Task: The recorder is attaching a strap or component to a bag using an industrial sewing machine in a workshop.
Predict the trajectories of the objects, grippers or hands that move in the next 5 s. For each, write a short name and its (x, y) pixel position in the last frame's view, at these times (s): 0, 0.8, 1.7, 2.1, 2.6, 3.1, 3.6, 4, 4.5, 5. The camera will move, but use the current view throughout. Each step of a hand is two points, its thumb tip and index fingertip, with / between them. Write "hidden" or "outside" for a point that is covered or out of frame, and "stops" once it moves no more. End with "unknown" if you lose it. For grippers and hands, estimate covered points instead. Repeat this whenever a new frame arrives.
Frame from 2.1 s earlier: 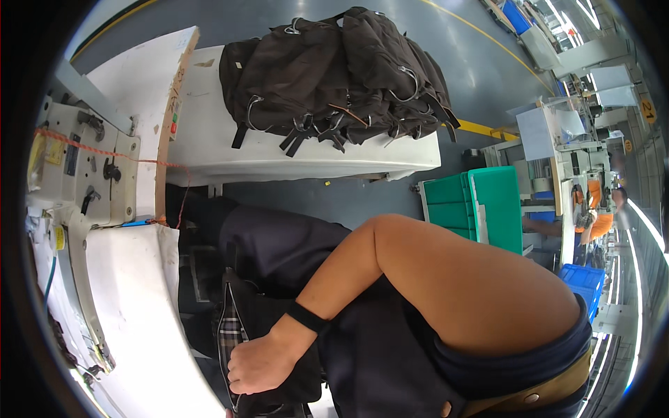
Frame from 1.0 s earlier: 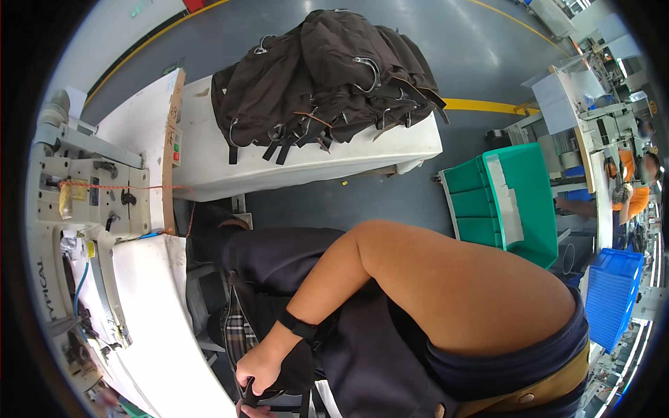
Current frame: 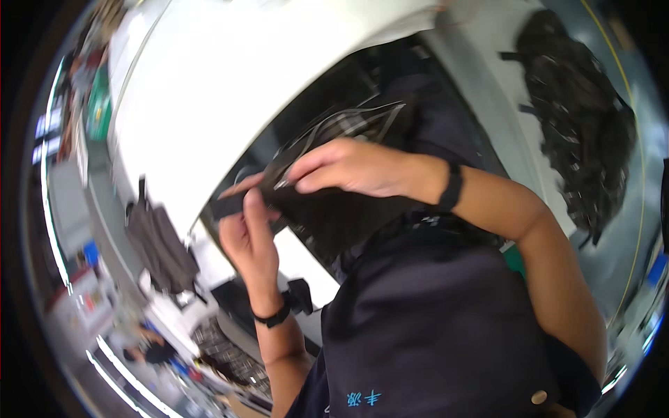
dark zippered bag with plaid lining and strap tabs: (340, 178) (311, 174) (329, 153) (327, 172) (321, 177) (321, 176) (323, 169) (327, 170) (331, 167) (331, 166)
left hand: (250, 196)/(259, 188) (266, 214)/(261, 200) (273, 202)/(264, 187) (266, 208)/(265, 202) (260, 224)/(261, 217) (281, 224)/(272, 218) (289, 210)/(277, 203) (292, 211)/(273, 202) (295, 213)/(277, 205) (296, 212)/(281, 204)
right hand: (300, 188)/(284, 185) (281, 192)/(276, 208) (296, 182)/(287, 193) (290, 191)/(286, 206) (286, 200)/(285, 215) (289, 208)/(295, 220) (292, 198)/(298, 210) (299, 189)/(299, 198) (309, 197)/(300, 200) (316, 202)/(310, 199)

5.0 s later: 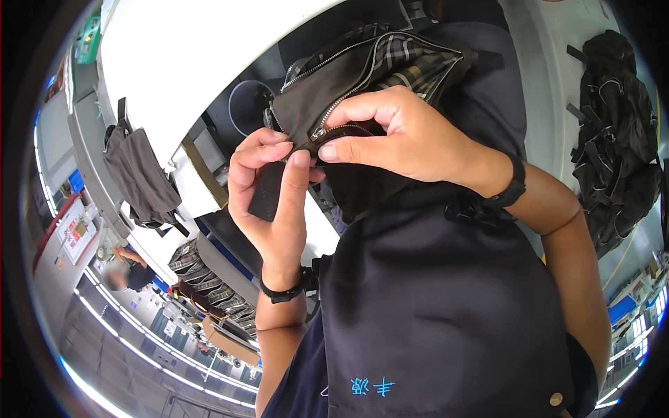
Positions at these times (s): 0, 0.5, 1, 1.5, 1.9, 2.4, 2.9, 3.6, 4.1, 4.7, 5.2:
dark zippered bag with plaid lining and strap tabs: (358, 107) (360, 113) (375, 109) (375, 109) (378, 104) stops
left hand: (300, 158)/(282, 145) (246, 148)/(268, 146) (315, 165)/(290, 160) (315, 154)/(291, 156) (326, 146)/(302, 149) (322, 137)/(308, 141) (319, 135)/(309, 135) (325, 130)/(311, 131) (327, 123)/(314, 128) (336, 129)/(324, 124) (329, 141)/(318, 128)
right hand: (329, 153)/(321, 144) (331, 169)/(329, 152) (340, 174)/(347, 159) (352, 156)/(348, 154) (354, 147)/(353, 150) (341, 146)/(348, 145) (352, 143)/(350, 134) (362, 144)/(355, 129) (356, 121)/(356, 132) (362, 120)/(360, 135) (361, 118)/(349, 131)

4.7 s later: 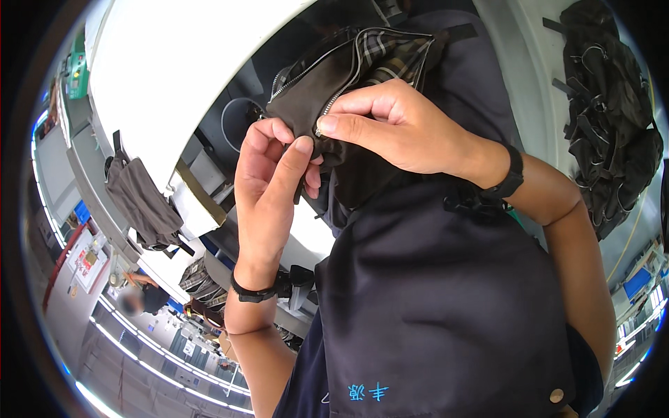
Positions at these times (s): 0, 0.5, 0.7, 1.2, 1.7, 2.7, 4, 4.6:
dark zippered bag with plaid lining and strap tabs: (345, 107) (343, 107) (343, 106) (344, 106) (344, 110) (344, 115) (341, 118) (241, 197)
left hand: (303, 141)/(293, 137) (300, 152)/(289, 141) (298, 152)/(289, 140) (290, 154)/(288, 140) (292, 157)/(289, 144) (315, 161)/(291, 139) (299, 145)/(289, 128) (142, 235)/(73, 183)
right hand: (325, 128)/(330, 142) (326, 126)/(319, 140) (327, 128)/(322, 145) (326, 132)/(322, 146) (326, 134)/(322, 149) (339, 153)/(330, 141) (328, 122)/(321, 132) (290, 139)/(228, 172)

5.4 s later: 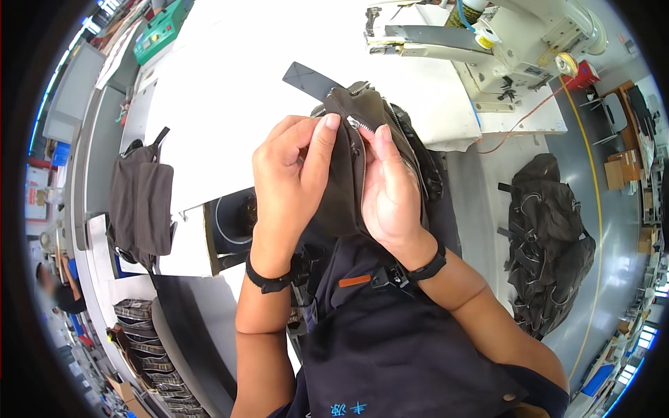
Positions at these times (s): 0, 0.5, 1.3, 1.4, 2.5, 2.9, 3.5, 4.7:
dark zippered bag with plaid lining and strap tabs: (361, 162) (370, 157) (385, 166) (384, 168) (377, 167) (241, 165) (295, 50) (311, 63)
left hand: (334, 122)/(329, 124) (347, 94)/(345, 122) (366, 122)/(366, 119) (363, 125)/(362, 119) (319, 127)/(316, 112) (94, 125)/(97, 116) (239, 65)/(238, 58) (265, 54)/(259, 47)
right hand: (389, 130)/(346, 121) (400, 122)/(363, 120) (402, 141)/(382, 136) (388, 150)/(370, 143) (346, 144)/(328, 142) (127, 108)/(134, 110) (268, 53)/(263, 58) (274, 32)/(268, 42)

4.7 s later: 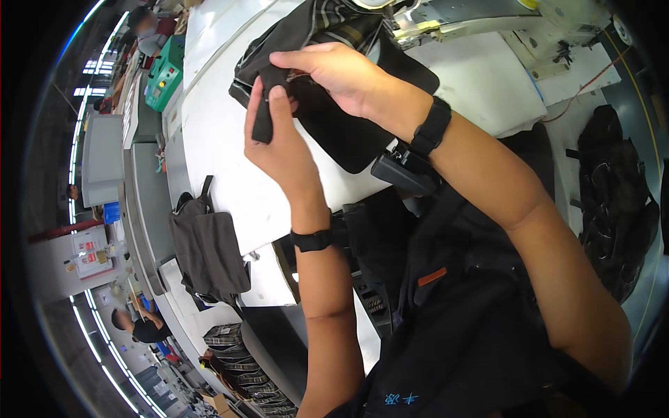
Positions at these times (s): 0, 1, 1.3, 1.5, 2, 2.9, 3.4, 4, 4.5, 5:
dark zippered bag with plaid lining and strap tabs: (334, 78) (377, 74) (398, 67) (401, 68) (409, 72) (402, 73) (406, 72) (422, 62) (428, 65) (428, 64)
left hand: (276, 90)/(266, 79) (324, 69)/(314, 58) (337, 58)/(328, 44) (334, 57)/(324, 43) (338, 58)/(327, 45) (337, 63)/(333, 60) (344, 57)/(339, 60) (354, 58)/(360, 37) (367, 44)/(366, 29) (371, 40)/(357, 24)
right hand: (275, 58)/(275, 69) (370, 75)/(365, 68) (389, 60)/(383, 57) (383, 59)/(379, 48) (385, 52)/(393, 56) (376, 59)/(374, 34) (379, 64)/(380, 48) (387, 63)/(391, 59) (398, 53)/(403, 55) (404, 42)/(418, 49)

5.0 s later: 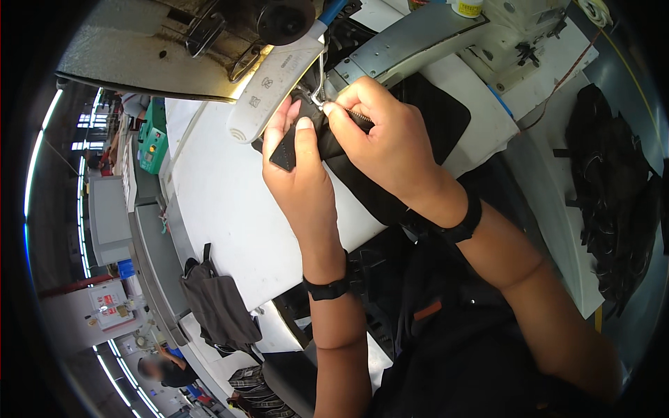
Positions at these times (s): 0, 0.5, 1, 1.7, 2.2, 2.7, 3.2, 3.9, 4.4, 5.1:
left hand: (301, 119)/(289, 99) (306, 105)/(306, 95) (307, 106)/(305, 96) (317, 112)/(305, 104) (306, 104)/(304, 104) (316, 109)/(304, 108) (320, 111)/(302, 107) (311, 111)/(304, 107) (319, 108)/(308, 108) (321, 108)/(308, 103)
right hand: (335, 111)/(351, 114) (335, 101)/(350, 109) (338, 95)/(353, 103) (347, 106)/(357, 109) (337, 93)/(337, 87) (336, 91)/(343, 90) (344, 90)/(342, 90) (340, 94)/(342, 89) (341, 94)/(344, 90) (334, 94)/(339, 87)

